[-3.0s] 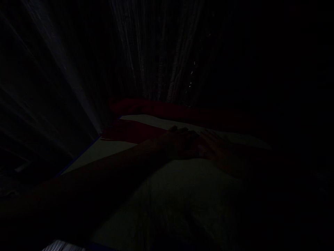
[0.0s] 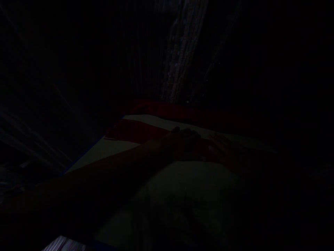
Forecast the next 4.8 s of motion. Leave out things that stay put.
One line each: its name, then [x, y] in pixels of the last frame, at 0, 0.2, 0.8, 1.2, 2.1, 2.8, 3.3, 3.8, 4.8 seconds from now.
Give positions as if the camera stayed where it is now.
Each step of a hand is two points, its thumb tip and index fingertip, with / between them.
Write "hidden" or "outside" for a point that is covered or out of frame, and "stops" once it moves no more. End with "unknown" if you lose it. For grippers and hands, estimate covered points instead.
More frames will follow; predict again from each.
right hand: [212, 154]/[206, 142] [207, 153]/[202, 138] [204, 151]/[201, 136] unknown

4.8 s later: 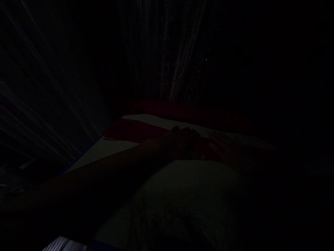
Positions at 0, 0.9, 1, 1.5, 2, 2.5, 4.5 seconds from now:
left hand: [205, 158]/[201, 136] [203, 158]/[197, 134] [204, 159]/[199, 135] [202, 158]/[197, 135] [204, 158]/[202, 136] [208, 154]/[209, 148] [205, 154]/[200, 135]
right hand: [211, 147]/[207, 136] [202, 149]/[198, 135] [208, 149]/[202, 137] [199, 151]/[194, 137] [205, 150]/[202, 135] [209, 146]/[205, 132] [210, 149]/[206, 135]

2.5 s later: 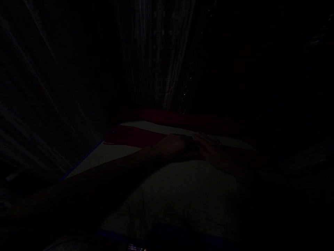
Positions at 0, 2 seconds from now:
left hand: [198, 155]/[198, 150] [196, 155]/[192, 139]

